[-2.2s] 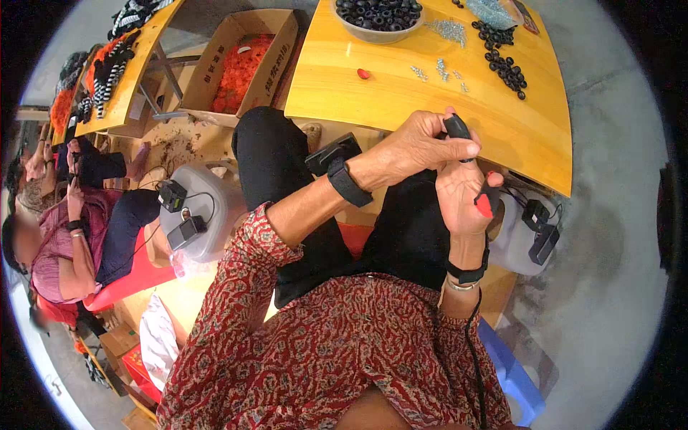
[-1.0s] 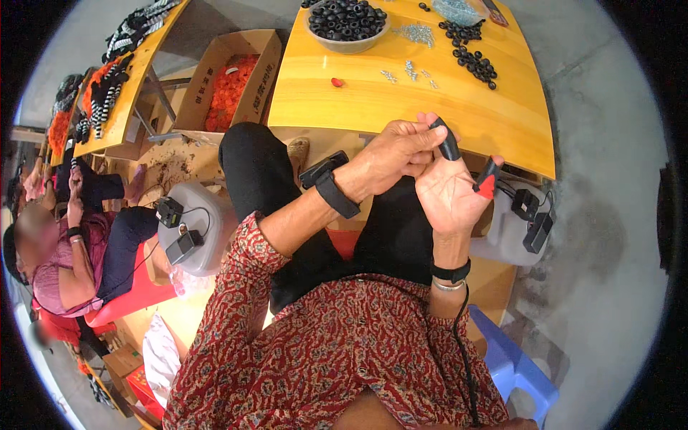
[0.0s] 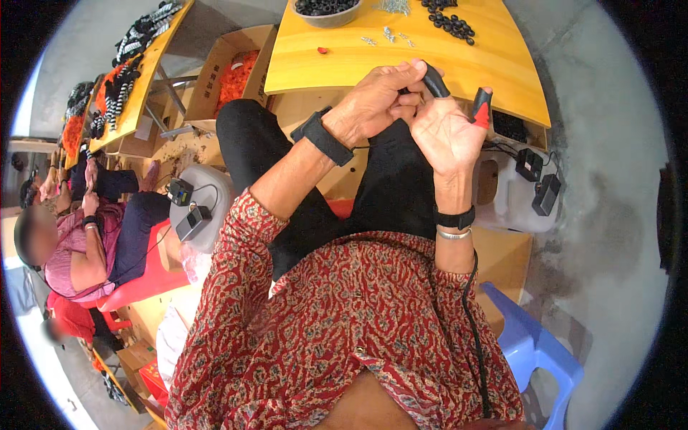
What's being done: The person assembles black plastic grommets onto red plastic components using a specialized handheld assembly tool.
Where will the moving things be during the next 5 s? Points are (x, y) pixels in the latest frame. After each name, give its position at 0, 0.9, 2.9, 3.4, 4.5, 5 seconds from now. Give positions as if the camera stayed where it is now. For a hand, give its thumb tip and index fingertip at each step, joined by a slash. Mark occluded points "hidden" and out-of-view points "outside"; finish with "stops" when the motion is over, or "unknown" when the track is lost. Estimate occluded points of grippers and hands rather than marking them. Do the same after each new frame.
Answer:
black plastic bead: (403, 91) (386, 55) hidden (374, 57) (391, 43) (400, 53)
left hand: (422, 63)/(441, 78) (374, 32)/(408, 40) unknown
right hand: (491, 89)/(427, 69) (466, 66)/(456, 59) (418, 17)/(424, 15) (432, 24)/(440, 30) (415, 67)/(424, 53) (412, 65)/(419, 53)

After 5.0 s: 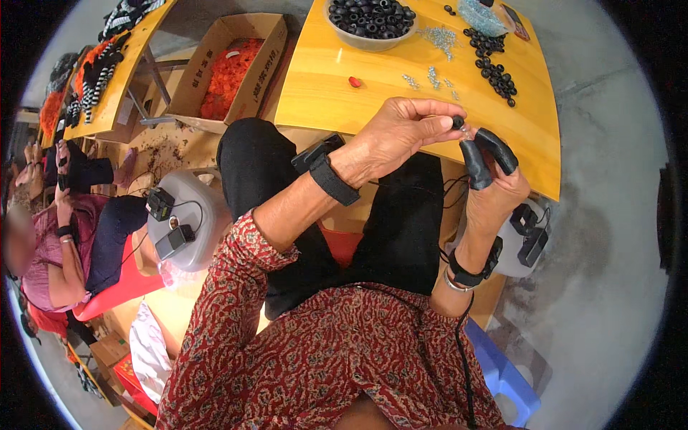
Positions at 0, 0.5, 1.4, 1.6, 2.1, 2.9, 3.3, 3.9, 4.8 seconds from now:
black plastic bead: (457, 123) (461, 131) hidden hidden (446, 139) (448, 131) (448, 129) (445, 124) (453, 142)
left hand: (449, 122)/(463, 112) (453, 134)/(461, 122) (450, 139)/(461, 137) (448, 139)/(459, 136) (442, 131)/(451, 136) (442, 124)/(454, 127) (441, 123)/(453, 124) (436, 118)/(449, 116) (447, 134)/(455, 138)
right hand: (466, 144)/(480, 132) (466, 153)/(480, 143) (459, 152)/(471, 137) (455, 150)/(466, 133) (515, 113)/(520, 108) (499, 110)/(504, 107) (490, 115)/(492, 107) (485, 114)/(487, 107) (456, 153)/(466, 137)

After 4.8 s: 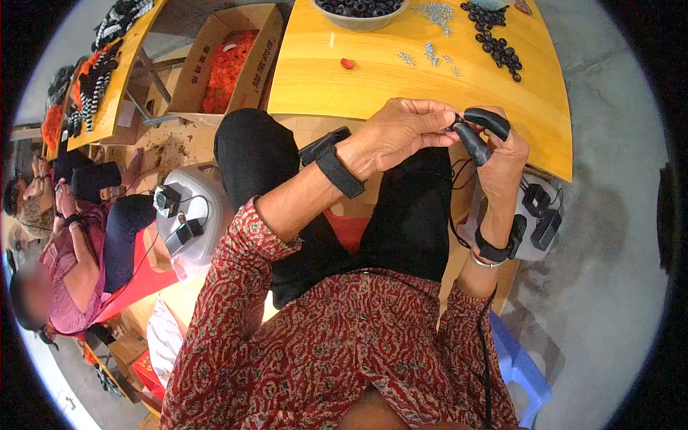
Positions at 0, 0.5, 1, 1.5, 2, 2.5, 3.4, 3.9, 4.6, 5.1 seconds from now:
small metal grommet: hidden hidden (473, 132) (464, 128) (461, 127) (460, 128) (461, 127) (457, 126) hidden hidden
right hand: (458, 131)/(468, 113) (466, 136)/(473, 121) (472, 144)/(484, 134) (465, 140)/(477, 132) (462, 138)/(474, 130) (460, 139)/(473, 132) (461, 136)/(474, 129) (459, 134)/(470, 127) (455, 133)/(467, 127) (454, 133)/(463, 127)

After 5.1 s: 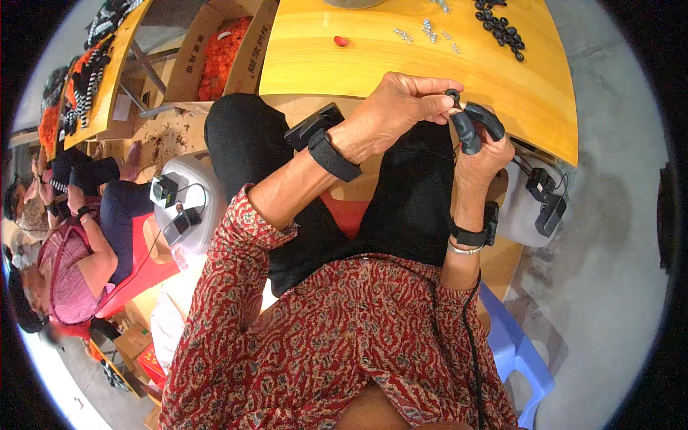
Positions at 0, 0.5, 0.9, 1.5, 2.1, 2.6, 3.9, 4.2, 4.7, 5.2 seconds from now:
black plastic bead: (453, 97) (454, 106) (457, 109) (456, 108) (458, 115) (458, 117) (460, 127) (464, 128) (480, 141) (475, 142)
left hand: (450, 100)/(460, 91) (454, 110)/(466, 98) (455, 116)/(469, 105) (457, 114)/(472, 103) (458, 123)/(476, 114) (458, 120)/(470, 114) (458, 131)/(467, 111) (460, 131)/(474, 111) (469, 180)/(493, 122) (463, 176)/(486, 124)
right hand: (455, 111)/(464, 105) (452, 118)/(474, 94) (455, 122)/(475, 96) (448, 126)/(472, 98) (447, 133)/(471, 98) (451, 131)/(469, 99) (444, 143)/(457, 118) (447, 142)/(462, 123) (460, 146)/(479, 131) (456, 151)/(477, 134)

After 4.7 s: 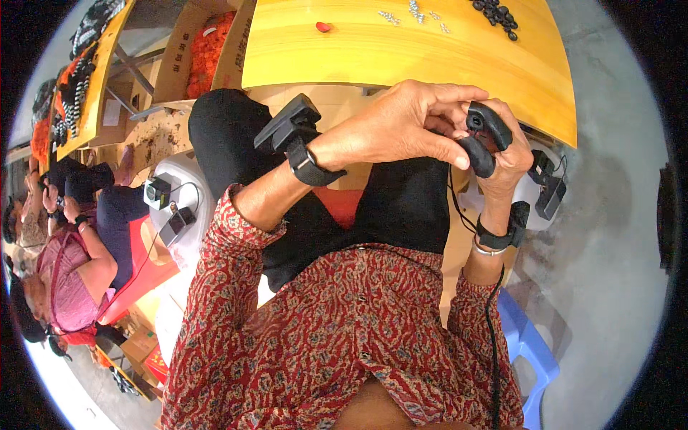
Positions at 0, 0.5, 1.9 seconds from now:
left hand: (466, 164)/(489, 101) (459, 160)/(482, 104) (458, 151)/(476, 96)

